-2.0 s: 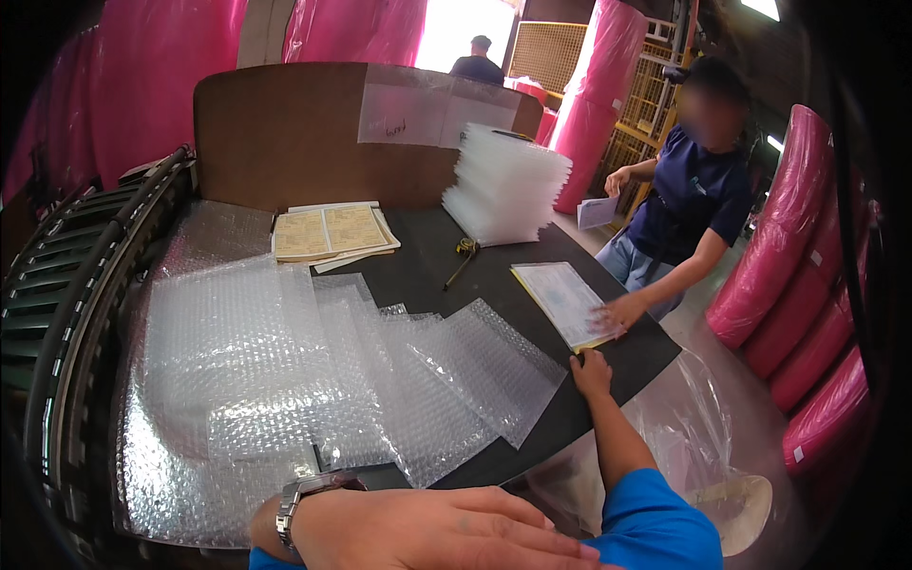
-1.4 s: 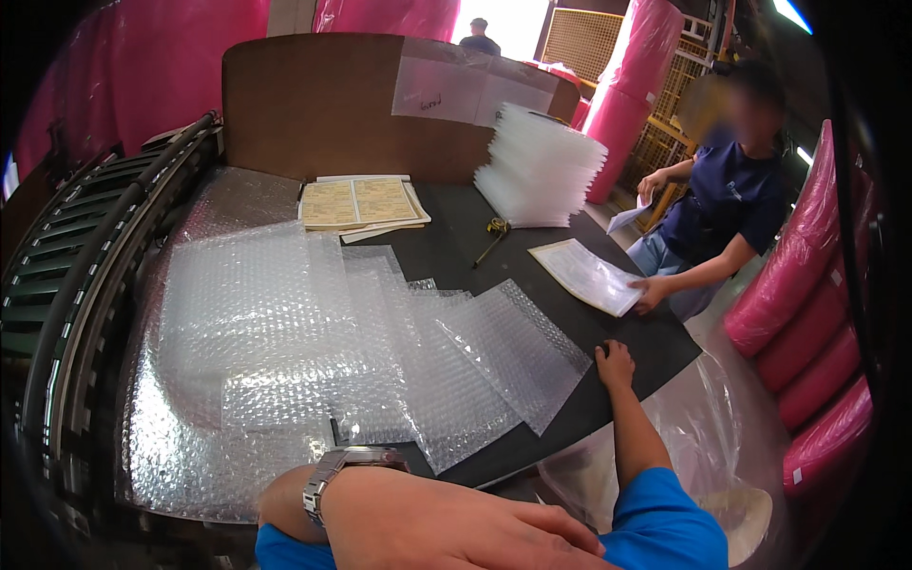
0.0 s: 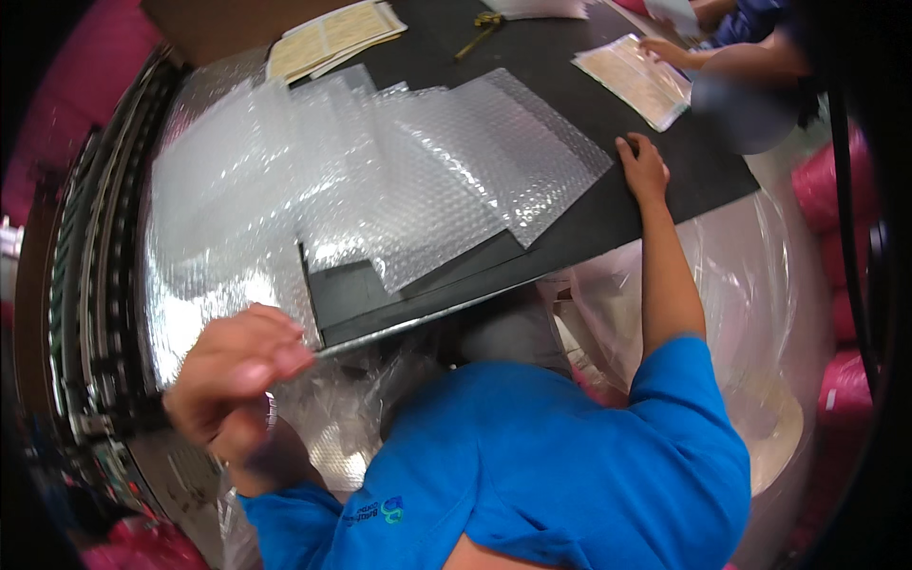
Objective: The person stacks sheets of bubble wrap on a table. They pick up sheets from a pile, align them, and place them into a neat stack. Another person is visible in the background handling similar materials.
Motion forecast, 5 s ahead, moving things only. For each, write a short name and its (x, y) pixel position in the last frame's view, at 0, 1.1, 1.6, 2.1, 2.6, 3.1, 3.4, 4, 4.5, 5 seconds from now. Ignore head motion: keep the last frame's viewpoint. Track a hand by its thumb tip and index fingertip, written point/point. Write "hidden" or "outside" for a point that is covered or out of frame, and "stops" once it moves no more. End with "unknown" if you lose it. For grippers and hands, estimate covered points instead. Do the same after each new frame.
bubble wrap sheet: (516, 154) (498, 146) (527, 148) (514, 126) (482, 109) (450, 185) (451, 161) hidden hidden hidden
thick stack of bubble wrap sheets: (242, 185) (242, 185) (242, 185) (242, 185) (242, 185) (242, 185) (242, 185) (237, 168) (291, 163) (361, 177)
left hand: (265, 459)/(267, 374) (91, 445)/(43, 386) (155, 228)/(143, 216) (175, 288)/(165, 278) (372, 378)/(360, 358) (400, 400)/(395, 389) (399, 397)/(387, 366) (172, 190)/(129, 185) (246, 178)/(200, 177) (260, 163)/(241, 168)
right hand: (620, 143)/(632, 138) (553, 167)/(576, 127) (584, 168)/(598, 126) (618, 154)/(616, 141) (570, 187)/(574, 154) (505, 230)/(496, 225) (506, 213)/(502, 191) (242, 229)/(246, 210) (326, 94)/(357, 100) (412, 127)/(440, 79)

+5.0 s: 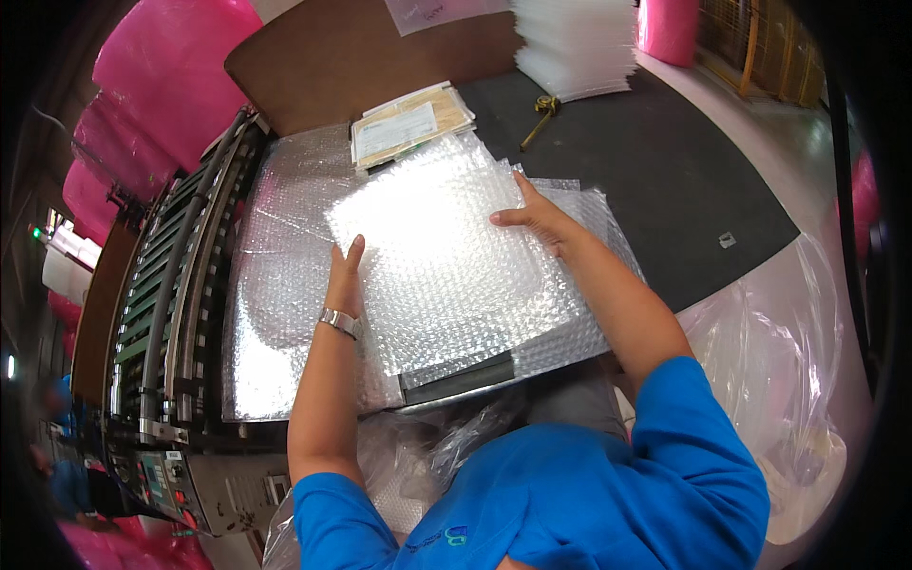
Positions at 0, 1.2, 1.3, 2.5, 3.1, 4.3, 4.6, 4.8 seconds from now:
thick stack of bubble wrap sheets: (442, 256) (409, 212) (402, 207) (337, 260) (397, 271) (419, 252) (326, 228) (306, 234)
bubble wrap sheet: hidden (576, 295) (576, 295) (587, 268) (611, 231) stops
left hand: (358, 238)/(336, 238) (385, 298)/(369, 275) (374, 299)/(357, 276) (314, 339)/(250, 317) (381, 375)/(349, 335) (400, 339)/(364, 310) (334, 329)/(251, 333) (319, 331)/(247, 345)
right hand: (493, 218)/(512, 172) (522, 244)/(517, 173) (516, 242)/(511, 168) (561, 310)/(566, 248) (496, 267)/(470, 207) (508, 259)/(504, 209) (490, 277)/(498, 228) (491, 295)/(494, 250)

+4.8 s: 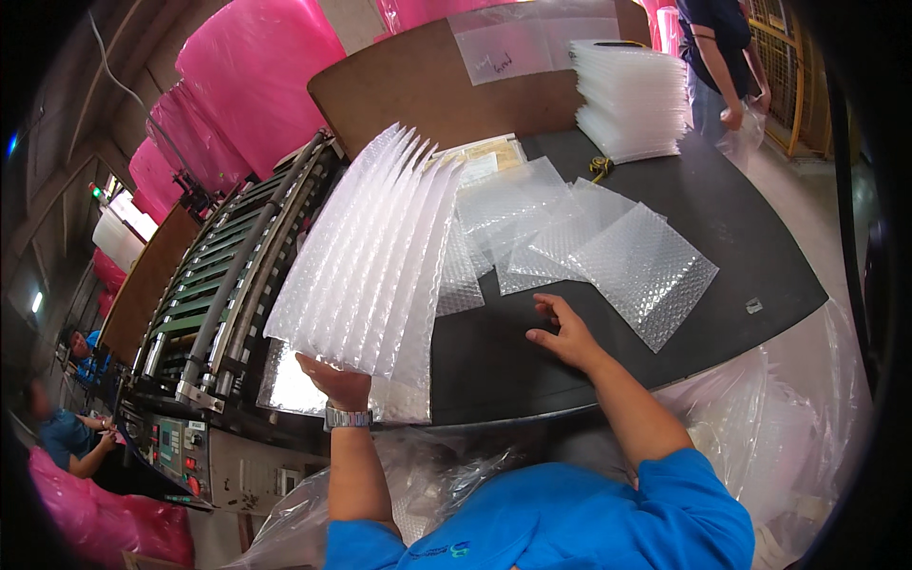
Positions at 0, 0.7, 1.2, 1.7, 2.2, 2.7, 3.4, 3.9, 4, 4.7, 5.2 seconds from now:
thick stack of bubble wrap sheets: (370, 256) (384, 276) (486, 321) (488, 324) (505, 232) (522, 225) (425, 245) (413, 216) (442, 218) (692, 261) (754, 453)
bubble wrap sheet: hidden hidden hidden hidden (337, 168) (262, 543) hidden hidden hidden hidden hidden
left hand: (368, 343)/(301, 340) (385, 372)/(376, 362) (447, 405)/(417, 377) (446, 402)/(399, 372) (489, 342)/(426, 314) (493, 340)/(430, 318) (385, 299)/(413, 280) (401, 275)/(425, 257) (420, 285)/(443, 266) (565, 410)/(556, 333) (535, 381)/(520, 337)
right hand: (529, 337)/(538, 297) (559, 284)/(561, 267) (592, 251)/(595, 241) (577, 280)/(578, 266) (421, 23)/(394, 10) (311, 514)/(270, 499) (557, 389)/(541, 349) (588, 366)/(568, 312) (616, 353)/(591, 290) (811, 352)/(804, 328) (803, 480)/(798, 485)

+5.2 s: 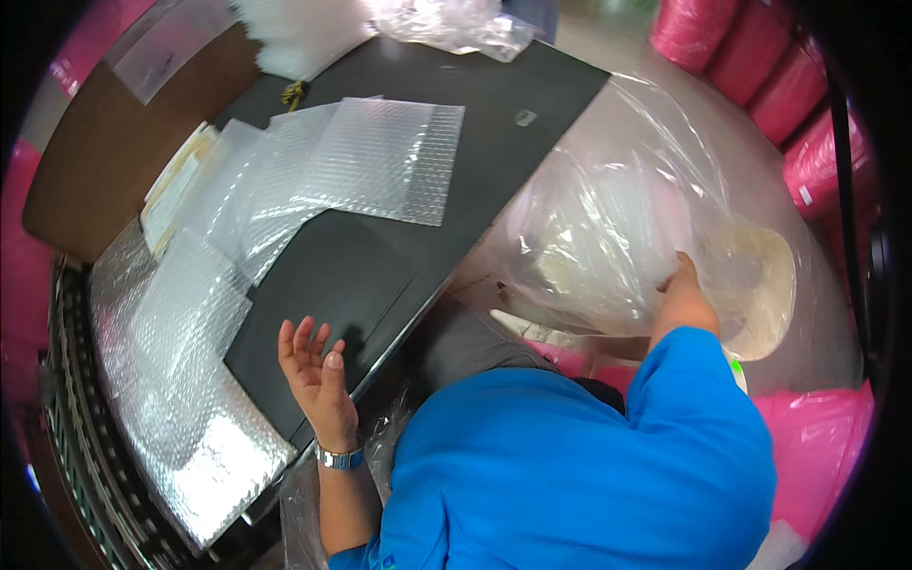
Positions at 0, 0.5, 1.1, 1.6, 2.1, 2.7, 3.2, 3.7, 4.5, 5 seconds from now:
stack of bubble wrap sheets: (185, 306) (185, 306) (185, 306) (183, 341) (209, 316) (208, 313) (241, 288) (245, 271) (122, 425) (122, 430)
left hand: (330, 355)/(286, 323) (221, 384)/(190, 370) (164, 379)/(139, 399) (169, 393)/(137, 391) (178, 371)/(158, 385) (198, 359)/(173, 372) (253, 399)/(181, 381) (262, 371)/(217, 351) (197, 483)/(156, 493) (189, 489)/(162, 520)
right hand: (693, 227)/(690, 233) (582, 99)/(584, 84) (196, 234)/(220, 223) (202, 229)/(202, 196) (240, 249)/(237, 219) (241, 220)/(234, 241) (336, 250)/(303, 210) (323, 248)/(300, 196) (195, 314)/(146, 229) (300, 316)/(275, 293)

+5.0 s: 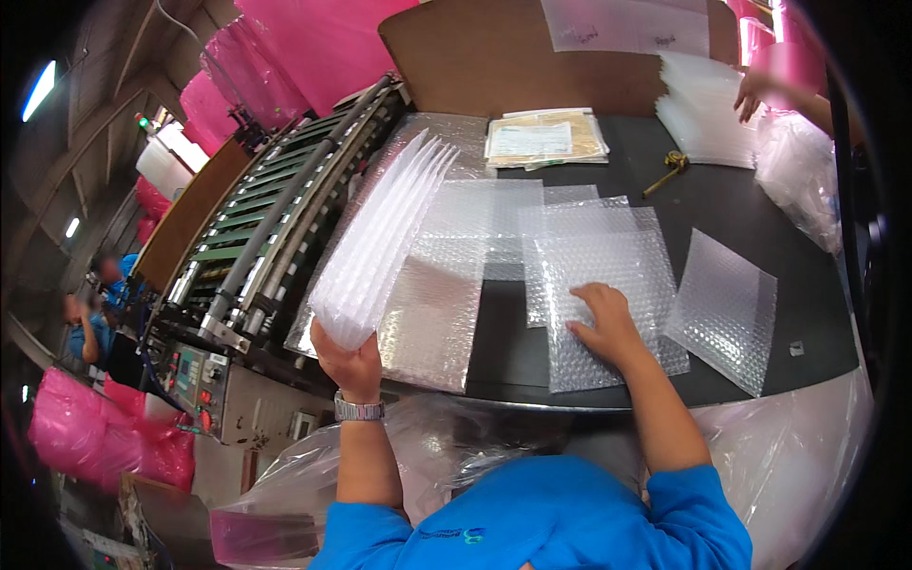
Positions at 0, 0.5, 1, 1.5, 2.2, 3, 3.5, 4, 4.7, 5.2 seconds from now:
stack of bubble wrap sheets: (378, 239) (360, 243) (368, 251) (385, 263) (405, 278) (411, 286) (410, 290) (417, 298) (419, 293) (427, 301)
left hand: (366, 321)/(319, 310) (360, 328)/(310, 320) (366, 338)/(329, 325) (372, 352)/(317, 338) (382, 362)/(329, 344) (389, 361)/(343, 345) (394, 364)/(343, 340) (394, 365)/(353, 339) (397, 368)/(353, 341) (402, 369)/(392, 353)
right hand: (573, 325)/(575, 294) (570, 336)/(571, 312) (567, 317)/(572, 276) (514, 275)/(516, 226) (506, 243)/(495, 222) (500, 268)/(492, 249) (521, 214)/(516, 203) (516, 253)/(506, 241) (497, 265)/(496, 223) (492, 294)/(465, 275)

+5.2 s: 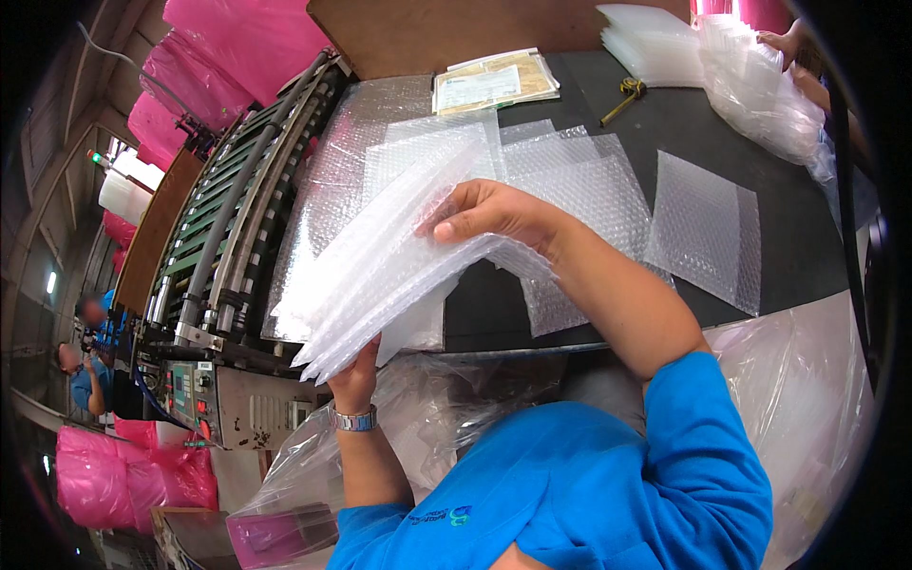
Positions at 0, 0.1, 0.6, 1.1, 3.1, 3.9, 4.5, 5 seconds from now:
stack of bubble wrap sheets: (385, 259) (384, 261) (383, 260) (384, 260) (463, 222) (485, 209) (401, 202) (326, 247)
left hand: (374, 335)/(361, 320) (374, 333)/(361, 319) (373, 334)/(360, 320) (376, 334)/(349, 316) (477, 289)/(436, 261) (479, 286)/(444, 263) (408, 299)/(370, 292) (341, 333)/(313, 332)
right hand: (442, 237)/(415, 224) (440, 236)/(415, 225) (438, 216)/(415, 224) (440, 201)/(437, 198) unknown

